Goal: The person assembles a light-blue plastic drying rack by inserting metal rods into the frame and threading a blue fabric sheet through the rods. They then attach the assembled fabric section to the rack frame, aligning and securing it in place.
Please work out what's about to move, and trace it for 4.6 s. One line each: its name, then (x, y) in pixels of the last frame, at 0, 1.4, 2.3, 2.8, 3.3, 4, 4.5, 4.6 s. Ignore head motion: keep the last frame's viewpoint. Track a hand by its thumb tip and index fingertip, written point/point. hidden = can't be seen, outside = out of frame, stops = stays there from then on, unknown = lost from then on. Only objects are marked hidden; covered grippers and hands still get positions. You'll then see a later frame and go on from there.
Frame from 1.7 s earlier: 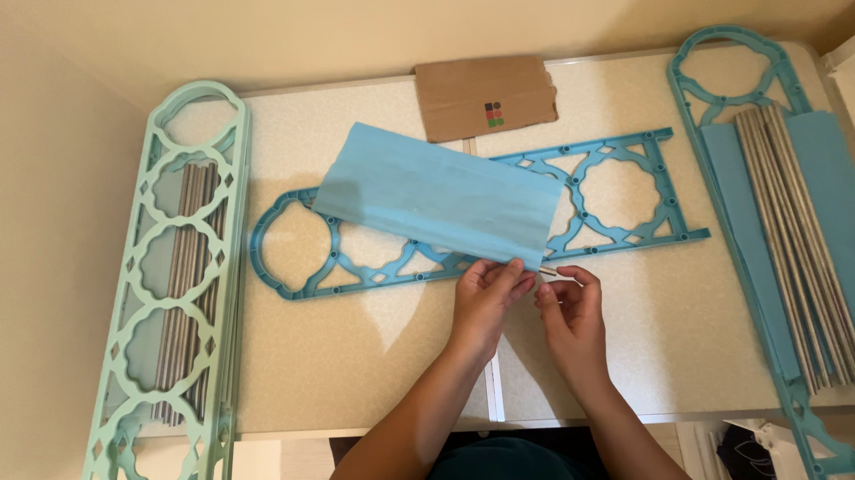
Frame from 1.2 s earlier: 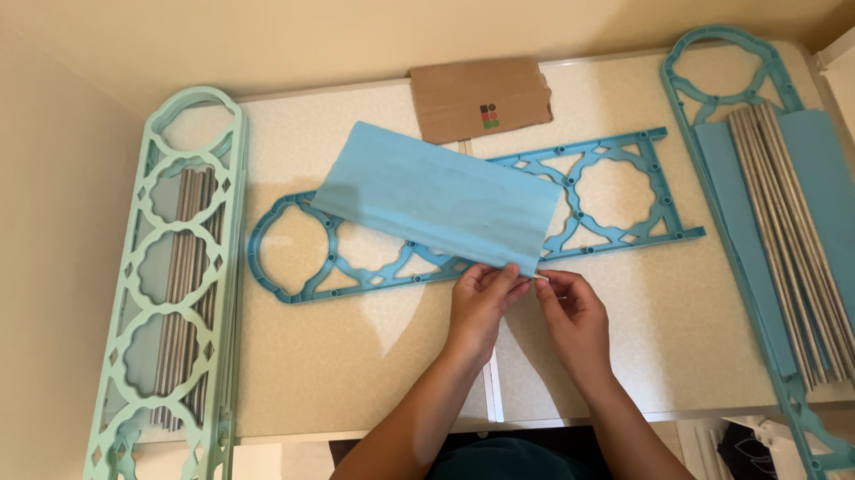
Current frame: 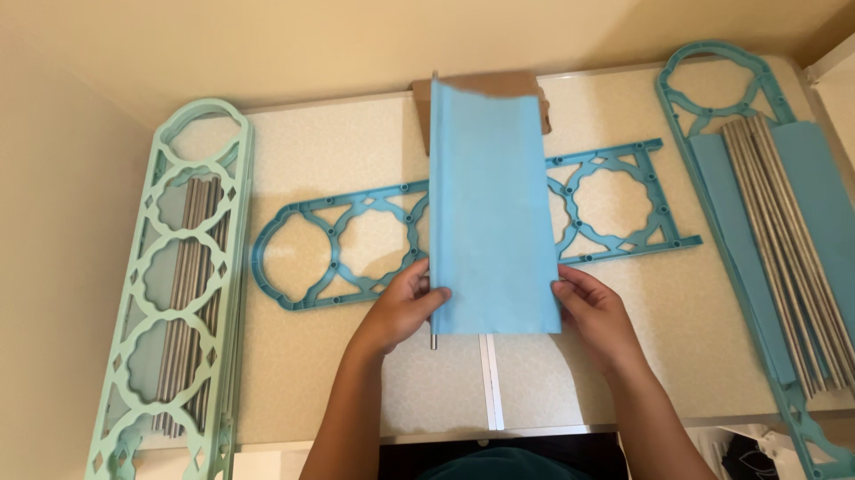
blue fabric sheet: (490, 213) (482, 224) (482, 224) (482, 224) (482, 224) (493, 227) (481, 207) (475, 198)
metal rod: hidden hidden (745, 245) (714, 236) (607, 247) (649, 302) (618, 313) (621, 315)
left hand: (448, 291)/(454, 266) (644, 354)/(663, 344) (664, 346)/(668, 331) (662, 327)/(672, 312) (620, 298)/(616, 271) (545, 349)/(559, 314) (546, 299)/(547, 279) (552, 280)/(547, 258)
right hand: (557, 285)/(551, 270) (727, 313)/(737, 300) (760, 318)/(766, 313) (720, 318)/(733, 296) (610, 337)/(613, 311) (640, 306)/(631, 283) (621, 334)/(614, 318) (626, 336)/(616, 320)

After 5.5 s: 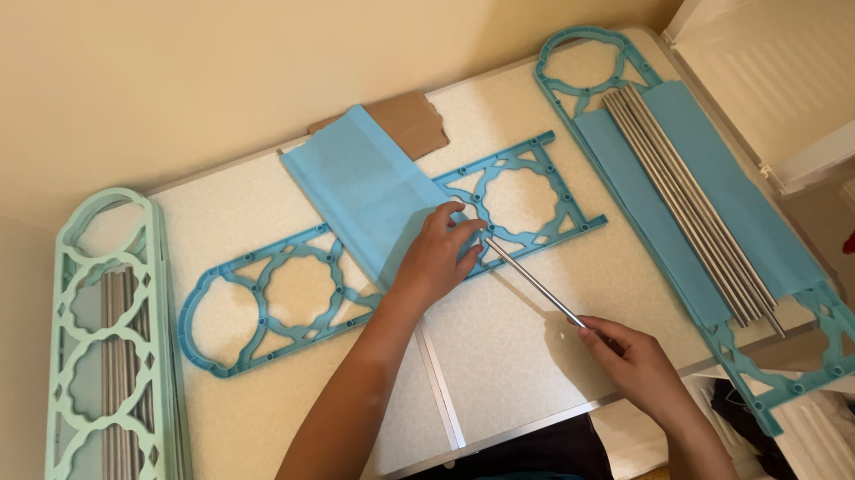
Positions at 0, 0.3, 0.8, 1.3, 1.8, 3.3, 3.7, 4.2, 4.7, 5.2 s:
metal rod: (574, 320) (572, 323) (585, 333) (587, 336) (573, 336) (540, 317) (513, 279) (460, 230) (466, 238) (460, 232)
left hand: (480, 250)/(485, 226) (482, 252)/(487, 231) (481, 256)/(485, 235) (482, 258)/(487, 235) (478, 256)/(481, 233) (468, 261)/(479, 237) (467, 259)/(478, 235) (472, 270)/(483, 248) (467, 271)/(479, 249) (468, 276)/(478, 255)
right hand: (584, 336)/(578, 326) (576, 336)/(569, 325) (574, 334)/(569, 324) (568, 330)/(566, 322) (562, 336)/(561, 313) (547, 344)/(547, 311) (575, 359)/(569, 332) (522, 308)/(519, 283) (544, 340)/(537, 308) (539, 330)/(533, 305)

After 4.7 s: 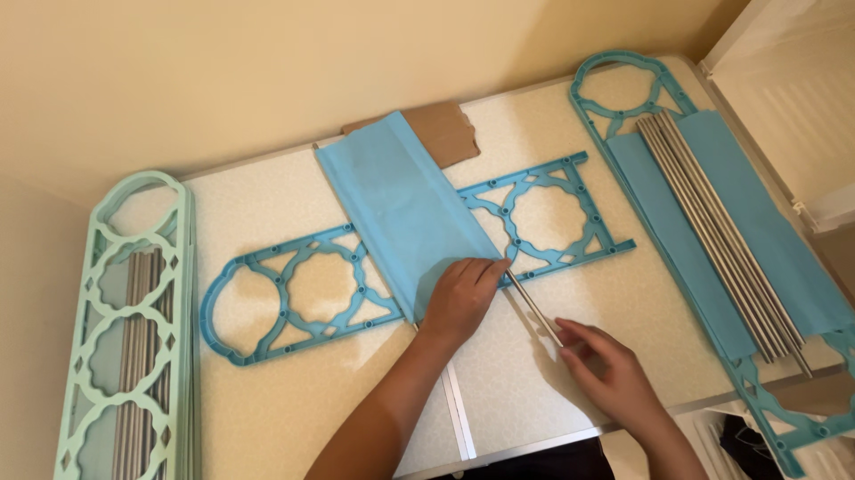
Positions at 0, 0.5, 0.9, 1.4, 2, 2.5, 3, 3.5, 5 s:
blue fabric sheet: (407, 213) (408, 216) (405, 218) (410, 220) (406, 225) (414, 221) (408, 226) (420, 232) (639, 99)
metal rod: (366, 236) (366, 236) (366, 236) (366, 236) (366, 236) (370, 246) (367, 250) (371, 243) (542, 96)
metal rod: (492, 248) (486, 241) (467, 221) (464, 209) (460, 209) (461, 201) (453, 211) (467, 226) (724, 123)
left hand: (492, 280)/(506, 258) (493, 285)/(505, 265) (492, 289)/(504, 269) (495, 295)/(506, 279) (491, 300)/(504, 281) (404, 297)/(381, 271) (396, 296)/(374, 271) (393, 306)/(363, 273) (522, 211)/(518, 188)
right hand: (563, 355)/(557, 322) (557, 345)/(553, 320) (534, 318)/(532, 298) (525, 303)/(521, 288) (525, 303)/(518, 284) (511, 257)/(513, 238) (481, 264)/(489, 244) (481, 285)/(489, 257) (632, 268)/(642, 245)

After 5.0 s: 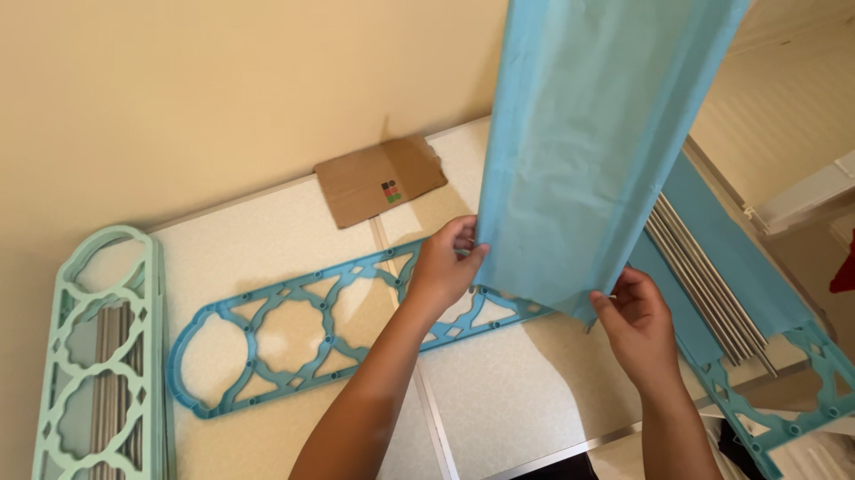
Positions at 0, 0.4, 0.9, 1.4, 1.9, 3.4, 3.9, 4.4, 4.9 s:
blue fabric sheet: (588, 133) (645, 131) (690, 124) (688, 130) (682, 134) (627, 179) (634, 180) (642, 177) (646, 172)
metal rod: (497, 133) (544, 115) (579, 93) (579, 94) (576, 90) (575, 101) (604, 95) hidden hidden
metal rod: (668, 153) (723, 159) (753, 178) (743, 183) (741, 193) (681, 220) (658, 227) (678, 210) (696, 200)
left hand: (486, 245)/(481, 222) (517, 208)/(516, 188) (545, 172)/(548, 153) (546, 173)/(551, 157) (544, 175)/(552, 157) (546, 172)/(562, 135) outside outside/(635, 32) outside/(618, 26)
right hand: (597, 295)/(605, 272) (615, 278)/(631, 256) (611, 264)/(632, 244) (602, 269)/(619, 251) (595, 274)/(606, 254) (585, 286)/(595, 270) (582, 289)/(593, 273) (690, 212)/(733, 162) (808, 102)/(735, 143)

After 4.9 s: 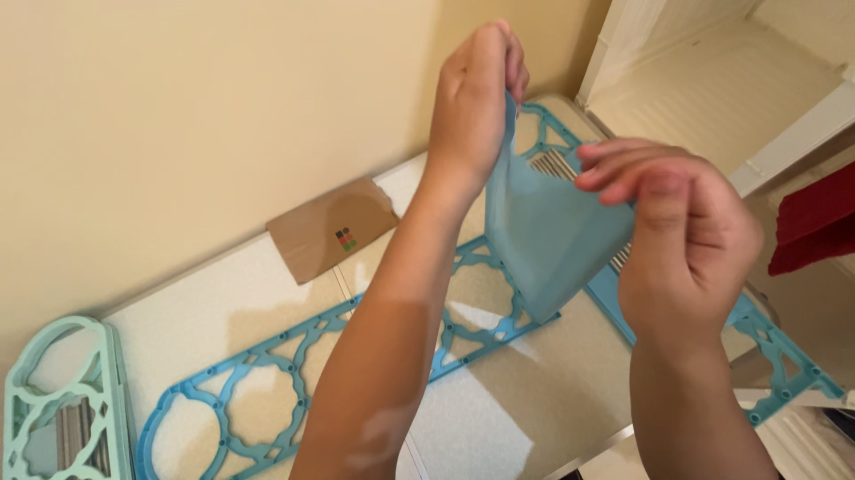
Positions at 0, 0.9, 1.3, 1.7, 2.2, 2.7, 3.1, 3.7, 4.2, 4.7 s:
blue fabric sheet: (550, 227) (549, 194) (550, 193) (540, 213) (541, 194) (542, 190) (557, 187) (605, 166) (612, 167) (602, 165)
metal rod: hidden hidden hidden hidden (490, 138) (494, 142) (493, 144) (518, 124) (523, 128) (524, 128)
metal rod: (590, 264) (600, 240) (598, 245) (602, 260) (595, 243) (592, 248) (606, 230) (645, 210) (654, 230) (647, 229)
blue plastic rack side frame: (347, 367) (347, 367) (347, 367) (347, 367) (347, 367) (347, 367) (349, 368) (354, 347) (351, 356) (343, 343)
left hand: (492, 27)/(504, 80) (504, 32)/(523, 29) (501, 30)/(526, 33) (507, 36)/(535, 46) (495, 25)/(525, 32) (463, 155)/(440, 111) (415, 394)/(411, 377) (321, 441)/(319, 428) (313, 447)/(326, 429) (319, 412)/(323, 404)
right hand: (666, 167)/(619, 199) (656, 188)/(637, 157) (657, 184)/(628, 181) (656, 227)/(616, 233) (641, 176)/(614, 174) (559, 231)/(572, 209) (531, 289)/(540, 278) (545, 288)/(545, 275) (553, 294)/(552, 276) (547, 290)/(547, 272)

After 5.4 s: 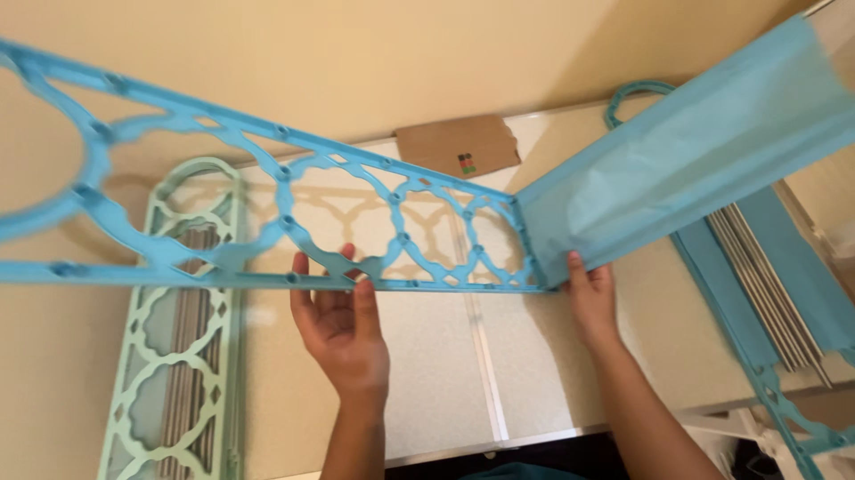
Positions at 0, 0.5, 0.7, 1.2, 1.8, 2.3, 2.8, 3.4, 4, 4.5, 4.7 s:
blue fabric sheet: (675, 163) (510, 186) (486, 187) (445, 202) stops
metal rod: (661, 104) (490, 145) (474, 146) (439, 162) stops
metal rod: (715, 204) (540, 214) (510, 220) (461, 237) stops
blue plastic rack side frame: (354, 217) (270, 162) (262, 123) (258, 86) (292, 107) (328, 182) stops
stack of blue fabric sheets: (761, 273) (761, 273) (761, 273) (761, 273) (761, 273) (761, 273) (761, 273) (743, 242) (752, 232) (732, 232) (723, 233)
bundle of metal rods: (755, 273) (755, 273) (755, 273) (755, 273) (755, 273) (755, 273) (755, 273) (755, 273) (787, 225) (772, 218) (762, 219)
left hand: (365, 285)/(301, 255) (293, 218)/(219, 171) (276, 175)/(214, 119) (283, 147)/(230, 86) (359, 253)/(314, 228) (462, 324)/(430, 286) (630, 321)/(631, 291) (684, 273)/(661, 252) (692, 271)/(658, 250) (678, 270)/(661, 249) (675, 267)/(660, 249)
right hand: (572, 254)/(572, 243) (448, 250)/(442, 252) (435, 251)/(426, 263) (445, 270)/(440, 254) (467, 268)/(463, 255) (525, 287)/(525, 265) (777, 286)/(787, 271) (774, 264)/(802, 255) (782, 261)/(805, 247) (727, 271)/(748, 248) (706, 274)/(741, 252)

